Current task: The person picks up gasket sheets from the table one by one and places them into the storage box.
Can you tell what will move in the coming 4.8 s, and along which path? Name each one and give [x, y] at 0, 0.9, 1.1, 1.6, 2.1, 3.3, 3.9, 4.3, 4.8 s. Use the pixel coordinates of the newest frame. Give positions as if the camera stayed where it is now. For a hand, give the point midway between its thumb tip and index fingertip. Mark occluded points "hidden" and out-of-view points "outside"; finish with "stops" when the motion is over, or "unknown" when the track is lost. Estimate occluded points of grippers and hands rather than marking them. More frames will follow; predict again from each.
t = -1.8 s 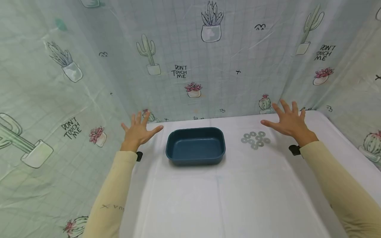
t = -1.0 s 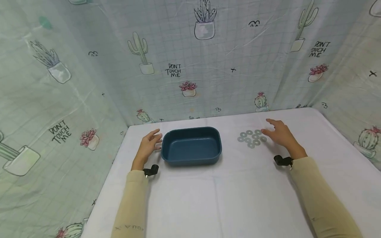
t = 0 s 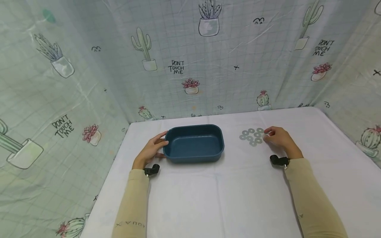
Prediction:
metal washer gasket: [265, 136] [265, 137] [265, 136] [264, 136] [265, 133] [239, 124] [227, 129] [219, 133] [207, 138]
right hand: [265, 136] [265, 137] [265, 137] [263, 136] [264, 130] [239, 124] [225, 129] [218, 132] [207, 137]

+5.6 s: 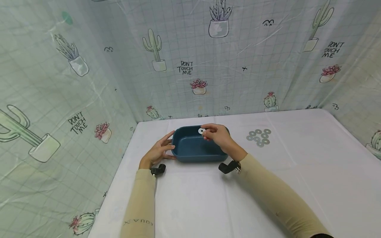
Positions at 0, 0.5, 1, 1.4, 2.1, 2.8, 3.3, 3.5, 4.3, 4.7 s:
metal washer gasket: [201, 131] [194, 129] [189, 130] [185, 130] [185, 136] [187, 142] stops
right hand: [201, 130] [193, 127] [187, 128] [184, 129] [184, 135] [187, 141] [187, 140] [184, 135] [243, 124] [260, 127]

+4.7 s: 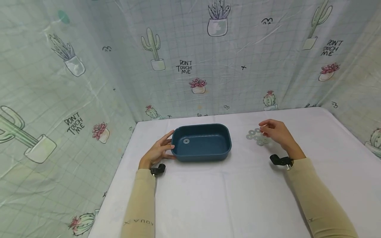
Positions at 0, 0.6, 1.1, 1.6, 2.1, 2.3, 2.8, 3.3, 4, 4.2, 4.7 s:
metal washer gasket: [266, 140] [265, 140] [264, 140] [264, 139] [264, 139] [264, 140] [265, 140] [264, 138] [259, 127] [256, 125] [246, 123]
right hand: [260, 126] [264, 139] [264, 141] [264, 141] [265, 140] [264, 141] [265, 141] [265, 138] [260, 127] [257, 125] [248, 123]

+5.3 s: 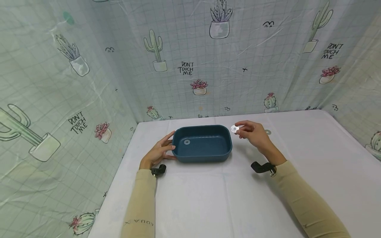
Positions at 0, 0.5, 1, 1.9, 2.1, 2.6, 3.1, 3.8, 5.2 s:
metal washer gasket: [235, 129] [225, 132] [213, 131] [197, 123] [195, 124] [193, 127] [191, 133] [194, 140] [194, 140]
right hand: [236, 128] [226, 132] [213, 131] [196, 123] [195, 123] [193, 125] [191, 132] [194, 139] [195, 134]

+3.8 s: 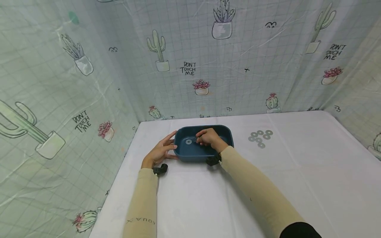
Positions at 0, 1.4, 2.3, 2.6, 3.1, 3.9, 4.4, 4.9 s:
right hand: [195, 139] [196, 134] [242, 128] [254, 131] [263, 139] [262, 146] stops

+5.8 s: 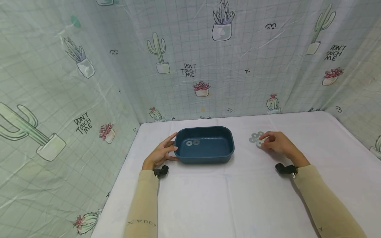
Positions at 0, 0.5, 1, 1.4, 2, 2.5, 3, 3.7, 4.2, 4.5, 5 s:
metal washer gasket: [260, 143] [255, 133] [242, 128] [229, 125] [209, 127] [201, 129] [200, 133] [203, 140] stops
right hand: [260, 143] [255, 133] [243, 128] [230, 125] [210, 127] [202, 128] [200, 132] [203, 139] [204, 137] [205, 129] [234, 122]

